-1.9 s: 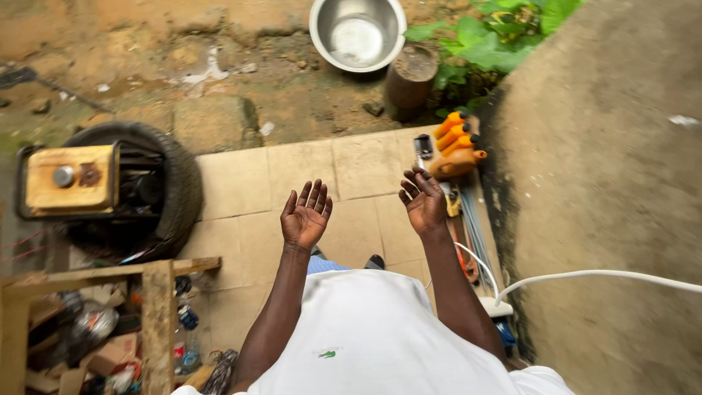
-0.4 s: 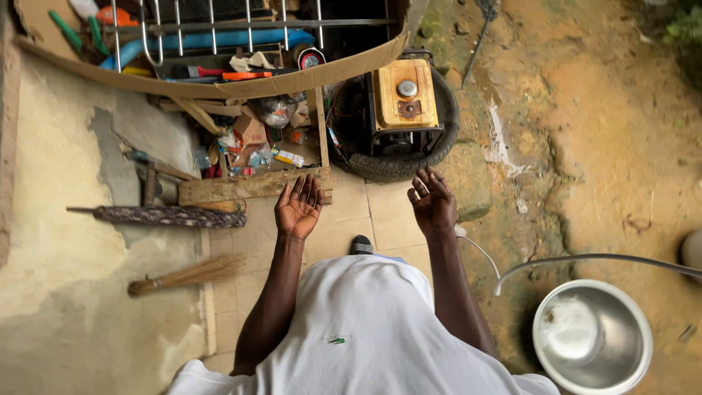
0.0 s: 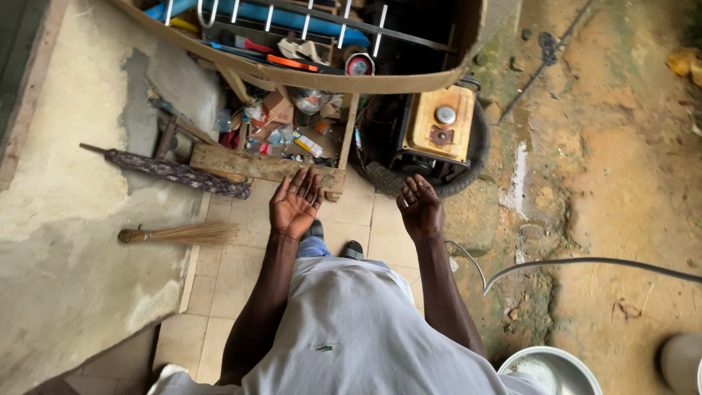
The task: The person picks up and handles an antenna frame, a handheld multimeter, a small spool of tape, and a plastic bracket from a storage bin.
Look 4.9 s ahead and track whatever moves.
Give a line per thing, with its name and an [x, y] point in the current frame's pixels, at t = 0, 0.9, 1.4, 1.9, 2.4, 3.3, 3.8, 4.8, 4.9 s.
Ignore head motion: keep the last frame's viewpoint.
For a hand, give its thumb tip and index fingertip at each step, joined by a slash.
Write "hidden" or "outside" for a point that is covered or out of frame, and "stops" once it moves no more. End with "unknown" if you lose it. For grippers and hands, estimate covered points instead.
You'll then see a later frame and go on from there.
silver metal Yagi antenna: [287, 8] [287, 8] [287, 8] outside outside outside outside outside outside
left hand: [286, 178]/[302, 169] [181, 52]/[198, 45] [184, 17]/[200, 12] outside outside outside outside outside outside
right hand: [421, 185]/[419, 177] [335, 54]/[332, 48] [321, 17]/[317, 12] [353, 14]/[354, 17] [343, 3]/[339, 4] outside outside [356, 4]/outside [356, 5]/outside

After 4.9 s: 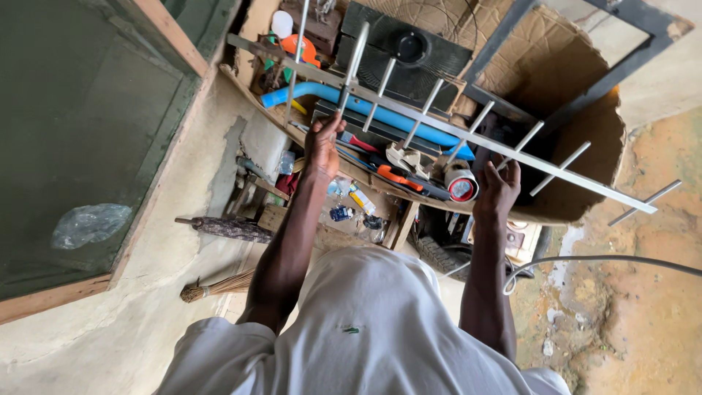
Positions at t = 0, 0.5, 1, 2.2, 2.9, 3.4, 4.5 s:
silver metal Yagi antenna: [441, 125] [462, 132] [441, 136] [346, 237] [310, 248] [231, 358] outside
left hand: [338, 118]/[334, 121] [349, 135]/[348, 141] [324, 184]/[334, 198] [253, 341]/[262, 322] [271, 387]/[271, 368] outside outside
right hand: [490, 165]/[501, 154] [485, 194]/[501, 180] [419, 186]/[424, 170] [323, 312]/[315, 299] [326, 321]/[314, 314] [327, 370]/[316, 369] outside

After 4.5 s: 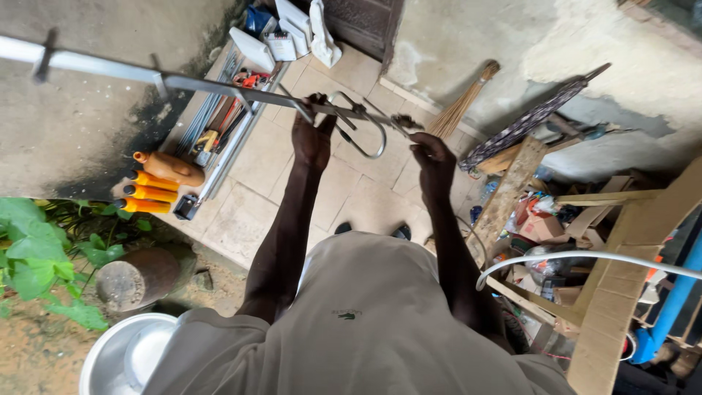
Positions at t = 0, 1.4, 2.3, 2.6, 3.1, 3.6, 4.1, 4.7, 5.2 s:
silver metal Yagi antenna: [225, 90] [268, 128] [226, 102] [203, 88] [189, 74] [193, 26] [172, 19] [164, 54] [180, 62]
left hand: [302, 104]/[313, 98] [267, 121]/[273, 117] [222, 126]/[238, 117] [173, 123]/[187, 116] [133, 95]/[126, 97] [217, 65]/[208, 64] [131, 55]/[139, 56] [130, 89]/[142, 89] [140, 102]/[148, 98]
right hand: [414, 147]/[417, 135] [329, 60]/[325, 43] [223, 52]/[210, 15] [197, 71]/[185, 44] [173, 64]/[169, 47] [116, 54]/[108, 35] [191, 20]/[189, 16] [182, 43]/[181, 41] [211, 67]/[217, 61]

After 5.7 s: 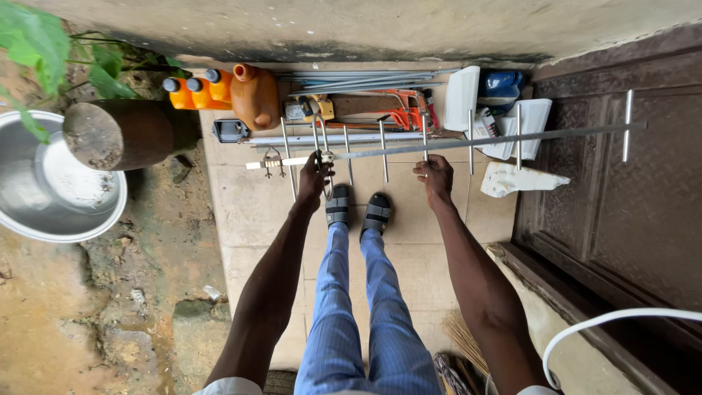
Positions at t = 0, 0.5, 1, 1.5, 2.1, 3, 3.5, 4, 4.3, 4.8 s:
silver metal Yagi antenna: [397, 150] [402, 123] [410, 93] [397, 91] [404, 95] stops
left hand: [327, 167]/[322, 151] [339, 138]/[336, 119] [333, 112]/[330, 92] [334, 111]/[325, 97] [365, 177]/[362, 159] [434, 287]/[446, 242] [418, 311]/[446, 282] outside outside outside
right hand: [423, 162]/[424, 159] [418, 138]/[421, 131] [410, 112]/[413, 101] [404, 119]/[413, 108] [404, 143]/[404, 133] [555, 331]/[563, 303] outside outside outside outside

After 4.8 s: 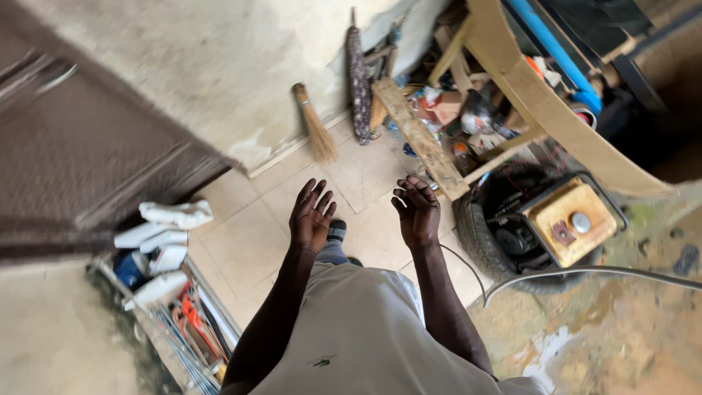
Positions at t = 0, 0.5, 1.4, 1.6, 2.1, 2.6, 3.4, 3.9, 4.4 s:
black clamp multimeter with orange jaws: [543, 79] [543, 79] [543, 79] [543, 79] [543, 79] [543, 79] [559, 59] [603, 27] [603, 33]
left hand: [311, 195]/[313, 181] [358, 154]/[366, 145] [468, 76]/[471, 69] [489, 63]/[492, 58] [553, 39]/[559, 38] [548, 35]/[542, 37] [537, 43]/[531, 42] outside [580, 39]/[579, 42]
right hand: [411, 187]/[411, 180] [439, 167]/[442, 162] [555, 96]/[558, 93] [571, 89]/[575, 86] [599, 77]/[603, 77] [615, 93]/[621, 91] [582, 77]/[578, 80] [611, 63]/[615, 63] [629, 63]/[636, 65]

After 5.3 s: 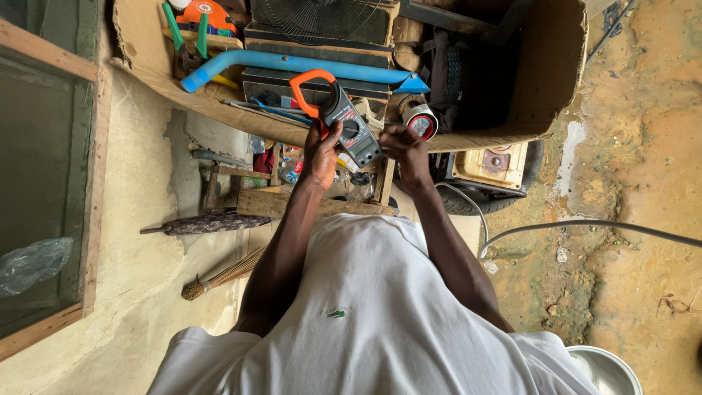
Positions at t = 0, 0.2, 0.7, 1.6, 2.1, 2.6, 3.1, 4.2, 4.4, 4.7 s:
black clamp multimeter with orange jaws: [340, 118] [346, 123] [347, 127] [329, 125] [339, 125] [333, 131] [335, 147] [442, 227] [450, 252] [466, 314]
white cylindrical fitting with red interior: [418, 120] [418, 120] [413, 119] [403, 111] [412, 105] [384, 131] [402, 157] [491, 295] [490, 340] outside
left hand: [338, 123]/[336, 112] [343, 128]/[339, 114] [348, 138]/[339, 118] [331, 134]/[322, 116] [339, 131]/[331, 112] [332, 142]/[327, 116] [340, 156]/[338, 134] [438, 237]/[451, 221] [446, 257]/[461, 244] [470, 316]/[481, 312]
right hand: [383, 142]/[386, 135] [415, 116]/[420, 109] [408, 114]/[426, 111] [407, 107]/[411, 107] [427, 106]/[414, 101] [405, 128]/[384, 115] [415, 160]/[401, 142] [504, 318]/[508, 291] [499, 367]/[510, 339] outside

